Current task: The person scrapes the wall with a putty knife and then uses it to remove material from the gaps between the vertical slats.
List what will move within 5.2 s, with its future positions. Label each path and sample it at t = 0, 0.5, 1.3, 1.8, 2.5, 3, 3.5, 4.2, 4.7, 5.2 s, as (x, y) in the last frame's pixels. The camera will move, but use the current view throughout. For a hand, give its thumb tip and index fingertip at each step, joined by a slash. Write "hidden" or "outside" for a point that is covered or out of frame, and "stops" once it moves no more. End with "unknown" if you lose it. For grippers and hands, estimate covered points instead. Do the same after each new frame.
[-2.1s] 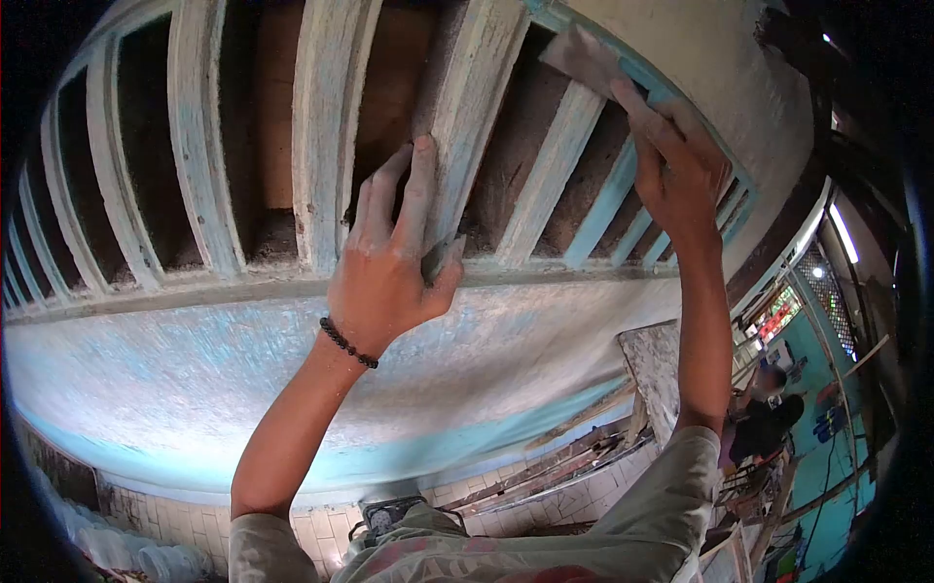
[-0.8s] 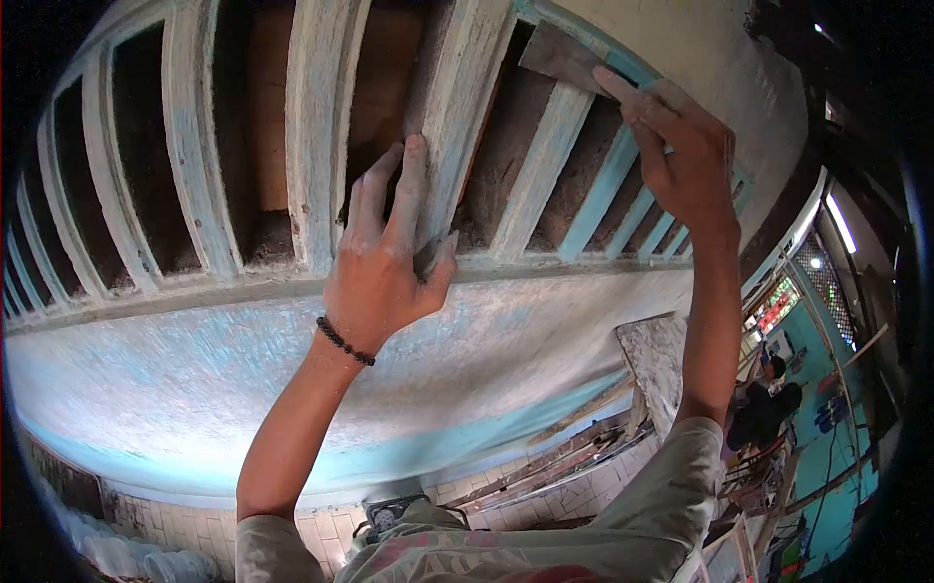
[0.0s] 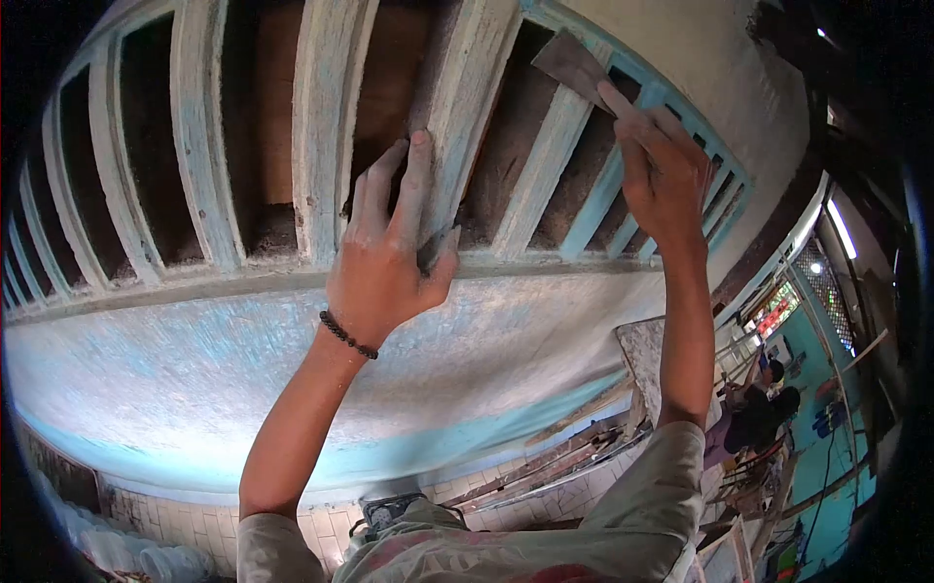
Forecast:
putty knife with orange handle: (595, 87) (565, 78) (546, 43) (555, 43) (543, 46) (543, 45) (558, 67) (560, 52) stops
right hand: (625, 122)/(605, 88) (589, 117)/(574, 79) (592, 89)/(581, 73) (606, 92)/(591, 77) (593, 98)/(556, 47) (594, 96)/(570, 65) (595, 113)/(571, 70) (584, 98)/(564, 51) (593, 99)/(570, 61) (597, 94)/(576, 61)

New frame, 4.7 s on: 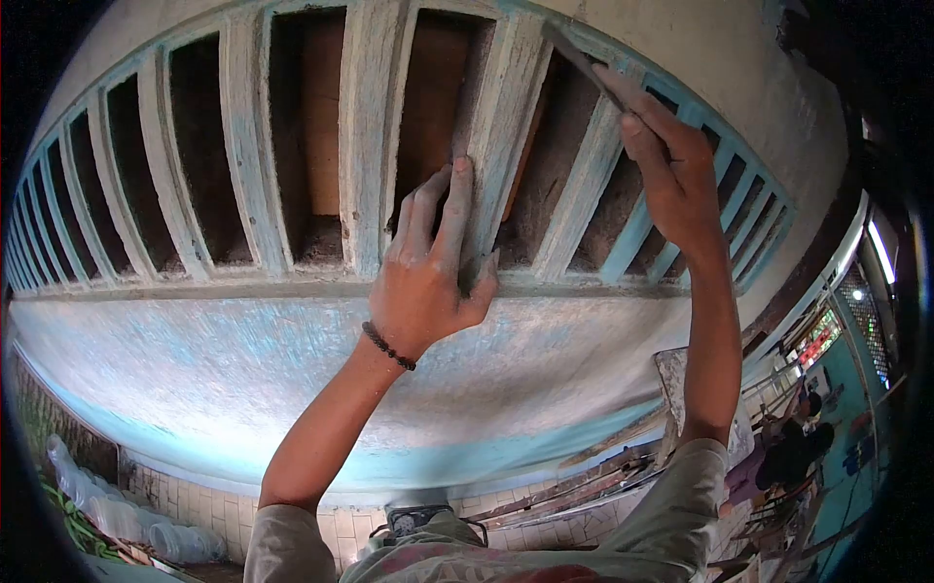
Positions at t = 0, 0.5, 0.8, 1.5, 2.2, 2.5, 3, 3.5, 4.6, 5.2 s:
putty knife with orange handle: (597, 76) (594, 80) (609, 73) (577, 67) (563, 62) (553, 67) (550, 69) (540, 71) (541, 62) (596, 91)
right hand: (627, 122)/(604, 83) (631, 116)/(610, 83) (631, 117)/(614, 89) (609, 109)/(591, 74) (605, 107)/(584, 75) (590, 109)/(566, 70) (584, 115)/(560, 70) (583, 131)/(552, 71) (581, 119)/(559, 84) (622, 142)/(612, 102)

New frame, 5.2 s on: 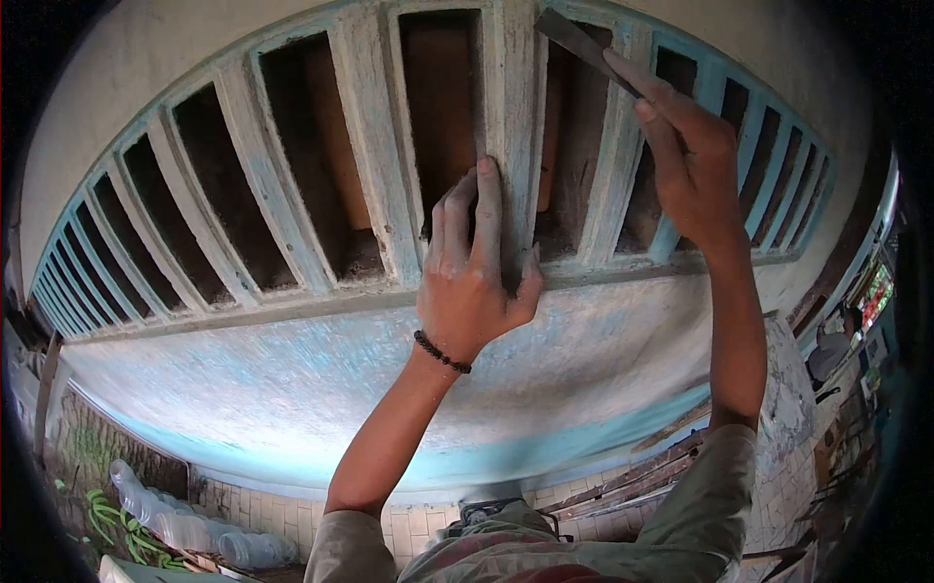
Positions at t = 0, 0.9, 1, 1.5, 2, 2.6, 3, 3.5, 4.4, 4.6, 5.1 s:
putty knife with orange handle: (603, 61) (588, 64) (590, 65) (590, 70) (599, 72) (595, 72) (574, 80) (640, 87) (619, 77) (590, 73) (594, 80)
left hand: (527, 256)/(482, 159) (526, 253)/(481, 159) (526, 254)/(483, 161) (526, 255)/(485, 159) (526, 252)/(484, 159) (524, 256)/(482, 163) (524, 256)/(484, 164) (523, 256)/(485, 162) (522, 258)/(486, 166) (524, 260)/(486, 168) (531, 275)/(486, 172)
right hand: (642, 111)/(623, 69) (620, 110)/(596, 65) (628, 111)/(604, 64) (617, 123)/(604, 71) (616, 127)/(604, 74) (607, 131)/(601, 80) (574, 140)/(574, 92) (641, 149)/(643, 98) (625, 136)/(616, 91) (614, 136)/(601, 110) (639, 148)/(629, 95)

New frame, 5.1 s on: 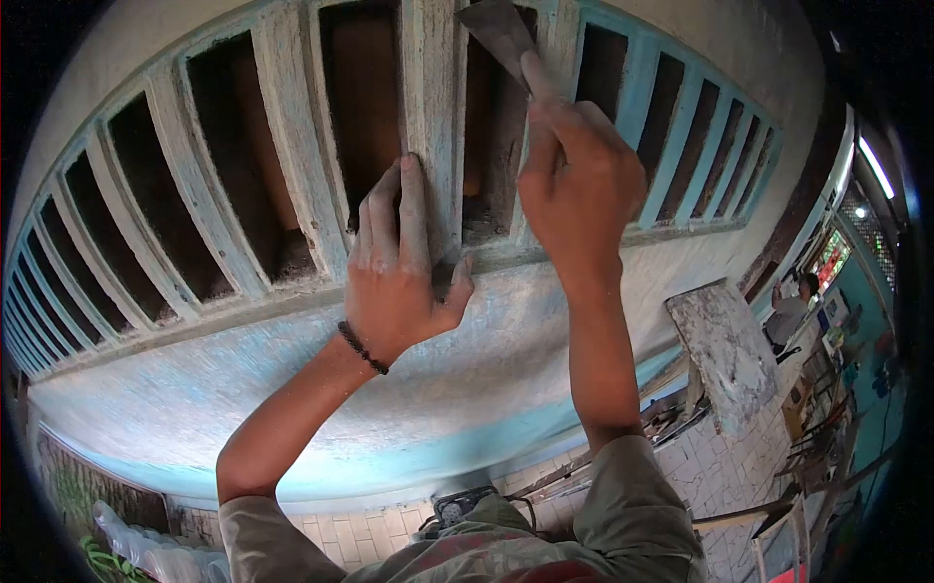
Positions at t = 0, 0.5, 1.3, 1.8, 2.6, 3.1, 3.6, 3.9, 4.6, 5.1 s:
putty knife with orange handle: (517, 58) (484, 60) (532, 46) (467, 50) (540, 45) (571, 52) (592, 54) (562, 55) (569, 52) (556, 62)
right hand: (565, 123)/(553, 70) (522, 106)/(505, 62) (523, 105)/(524, 59) (487, 114)/(477, 68) (554, 107)/(549, 60) (576, 103)/(576, 61) (598, 108)/(599, 65) (583, 109)/(581, 64) (569, 108)/(567, 61) (554, 114)/(544, 77)

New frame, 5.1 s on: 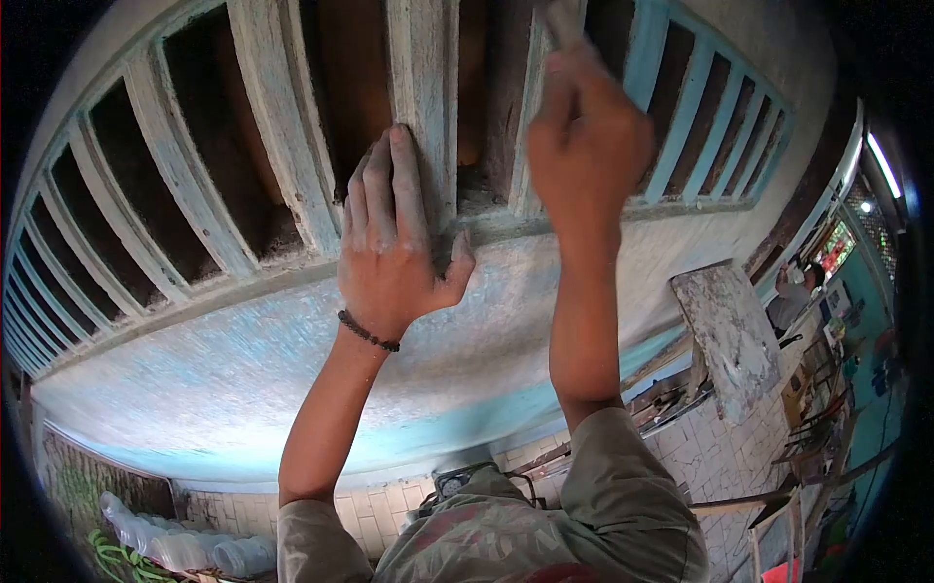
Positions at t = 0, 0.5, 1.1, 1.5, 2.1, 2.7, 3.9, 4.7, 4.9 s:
putty knife with orange handle: (556, 20) (558, 5) (604, 7) (585, 1) (585, 142) (589, 238) (591, 306) (654, 143) (621, 119)
left hand: (466, 233)/(397, 132) (463, 230)/(396, 129) (462, 230)/(393, 132) (456, 232)/(390, 133) (467, 228)/(403, 135) (455, 350)/(474, 335) (463, 342)/(464, 318) (446, 264)/(446, 237) (446, 267)/(431, 239)
right hand: (555, 75)/(544, 36) (583, 60)/(581, 11) (651, 47)/(641, 39) (638, 43)/(627, 28) (604, 198)/(595, 159) (586, 271)/(595, 233) (599, 329)/(605, 306) (664, 125)/(682, 99) (606, 134)/(627, 105)

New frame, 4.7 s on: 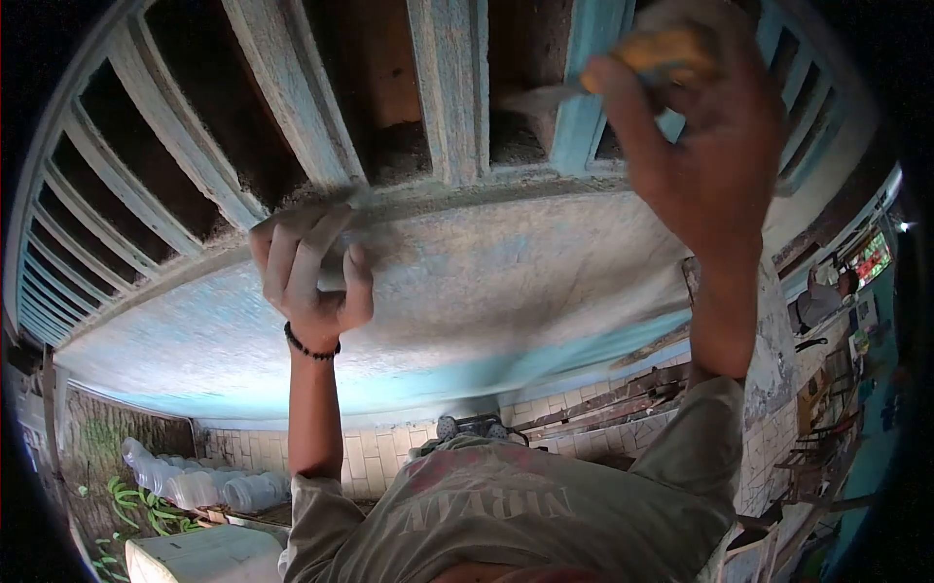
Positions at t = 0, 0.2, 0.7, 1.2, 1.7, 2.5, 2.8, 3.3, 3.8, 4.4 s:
putty knife with orange handle: (591, 82) (549, 50) (521, 68) (518, 76) (535, 87) (544, 85) (529, 82) (534, 66) (545, 87) hidden
left hand: (350, 246)/(347, 216) (359, 245)/(342, 216) (362, 263)/(341, 224) (360, 268)/(338, 223) (358, 272)/(342, 225) (361, 273)/(342, 225) stops
right hand: (608, 52)/(640, 9) (532, 75)/(553, 28) (521, 107)/(536, 78) (508, 107)/(521, 78) (525, 104)/(543, 81) (529, 91)/(562, 57) (516, 101)/(536, 79) (524, 88)/(543, 64) (534, 99)/(559, 81) (539, 159)/(533, 115)

